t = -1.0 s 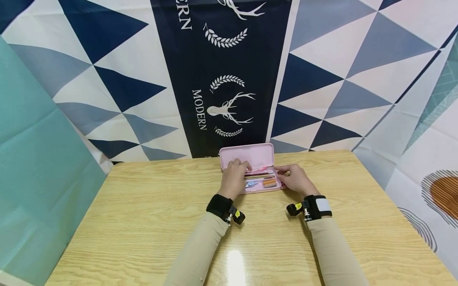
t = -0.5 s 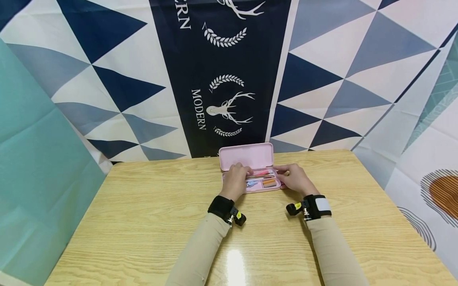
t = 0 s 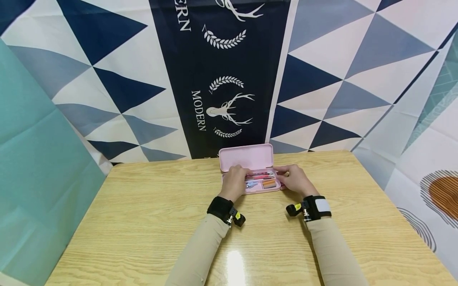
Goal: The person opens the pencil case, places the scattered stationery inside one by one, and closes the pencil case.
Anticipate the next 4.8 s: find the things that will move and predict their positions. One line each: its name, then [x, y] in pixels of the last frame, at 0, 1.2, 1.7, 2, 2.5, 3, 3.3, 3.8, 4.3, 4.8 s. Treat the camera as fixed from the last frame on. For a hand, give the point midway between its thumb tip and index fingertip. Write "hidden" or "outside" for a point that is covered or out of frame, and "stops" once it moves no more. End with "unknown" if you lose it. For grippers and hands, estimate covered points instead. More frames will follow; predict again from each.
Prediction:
left hand: [256, 178] [253, 171] [236, 171] [227, 171] [227, 176] [234, 184] stops
right hand: [283, 172] [282, 173] [281, 173] [282, 172] [282, 173] [282, 173] [282, 172] [282, 173] [283, 170] [272, 150]

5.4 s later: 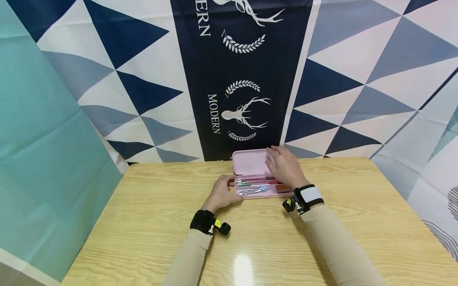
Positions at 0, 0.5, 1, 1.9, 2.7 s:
pink pencil case: [262, 175] [262, 175] [263, 180] [262, 185] hidden
right hand: [275, 154] [276, 155] [277, 164] [275, 186] unknown

